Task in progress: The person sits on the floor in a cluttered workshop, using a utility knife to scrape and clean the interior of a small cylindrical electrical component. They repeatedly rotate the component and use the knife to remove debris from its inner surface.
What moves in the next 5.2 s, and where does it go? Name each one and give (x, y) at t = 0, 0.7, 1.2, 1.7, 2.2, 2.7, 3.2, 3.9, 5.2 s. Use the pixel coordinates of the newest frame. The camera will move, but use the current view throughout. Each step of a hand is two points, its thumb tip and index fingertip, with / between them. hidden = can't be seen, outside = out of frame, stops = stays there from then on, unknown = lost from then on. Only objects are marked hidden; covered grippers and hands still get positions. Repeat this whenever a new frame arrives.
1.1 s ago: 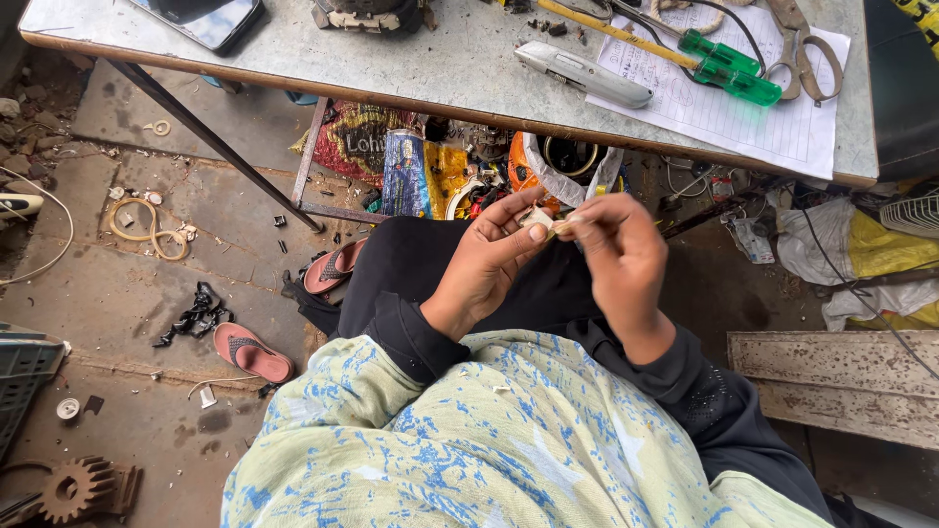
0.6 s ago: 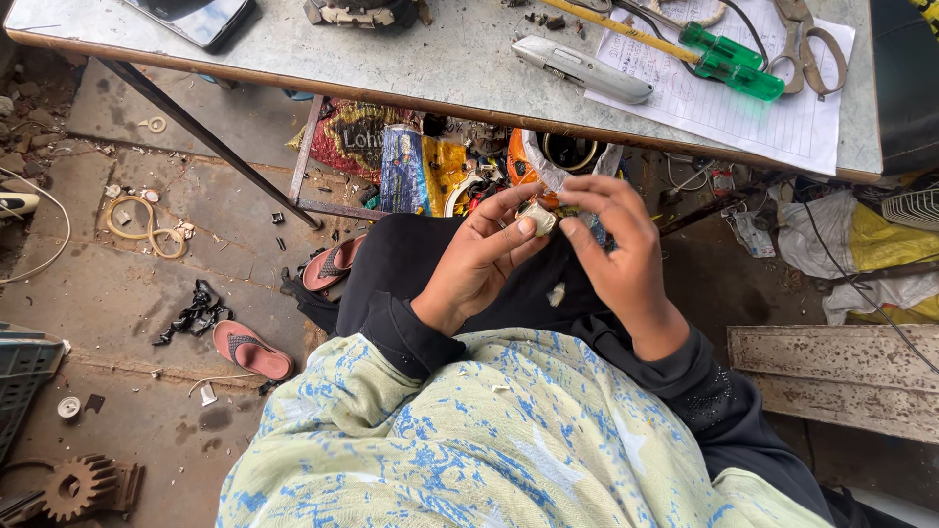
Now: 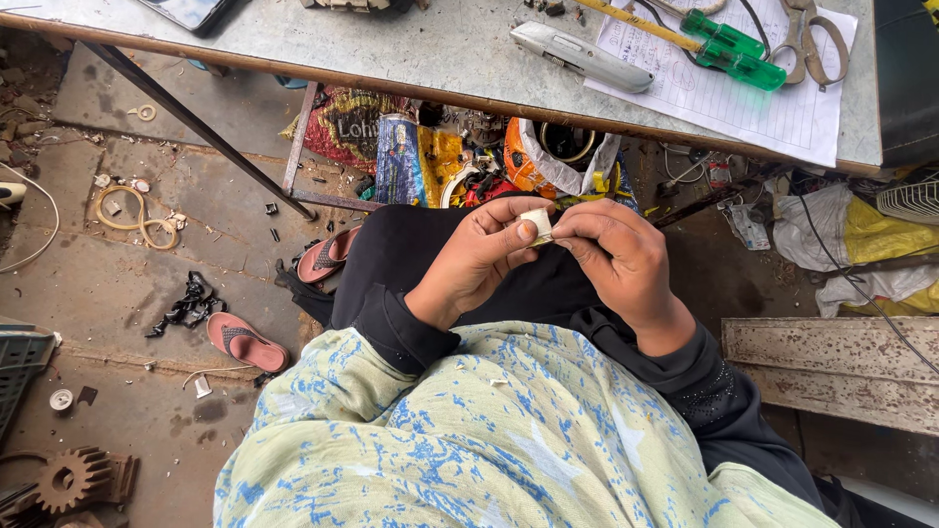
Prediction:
small cylindrical electrical component: (536, 226) (543, 232) (550, 218) (555, 239) (521, 206) (487, 200) (457, 159) (497, 79) (504, 81)
gray utility knife: (581, 57) (581, 57) (581, 57) (581, 57) (581, 57) (548, 64) (537, 52) (532, 133) (518, 109)
left hand: (527, 224)/(545, 205) (536, 237)/(553, 209) (542, 242)/(541, 200) (552, 258)/(547, 226) (507, 215)/(524, 170) (475, 210)/(506, 175) (450, 179)/(463, 140) (493, 98)/(495, 67) (501, 105)/(505, 71)
right hand: (557, 238)/(563, 227) (568, 246)/(570, 238) (578, 229)/(586, 211) (578, 237)/(591, 233) (580, 213)/(586, 201) (572, 96)/(573, 59) (562, 86)/(556, 32) (534, 169)/(548, 114) (516, 167)/(529, 106)

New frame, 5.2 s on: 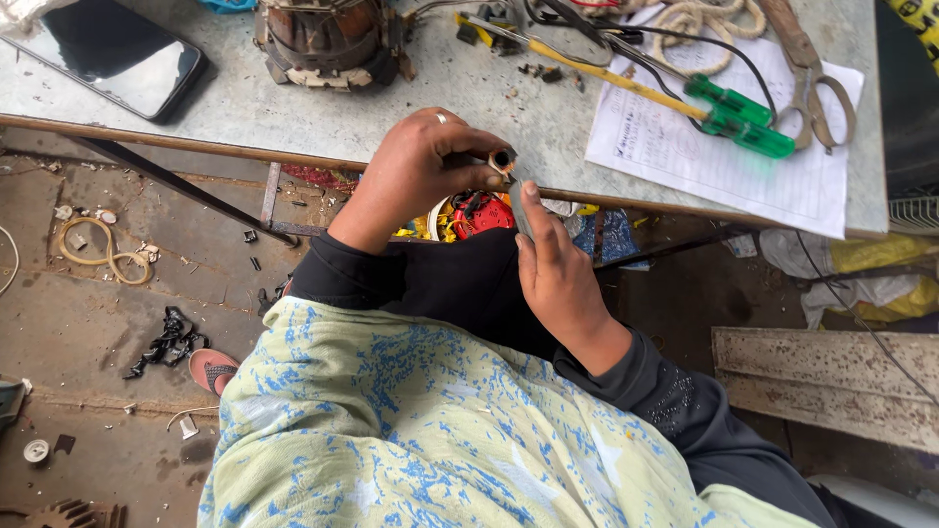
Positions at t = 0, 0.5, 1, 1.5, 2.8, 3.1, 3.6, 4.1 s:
gray utility knife: (522, 213) (544, 231) (530, 223) (516, 211) (513, 224) (517, 212) (516, 211) (518, 233)
right hand: (516, 243)/(531, 189) (535, 247)/(548, 189) (533, 243)/(541, 187) (526, 239)/(531, 186) (528, 242)/(532, 188) (529, 236)/(532, 183) (522, 238)/(527, 188) (532, 250)/(536, 193)

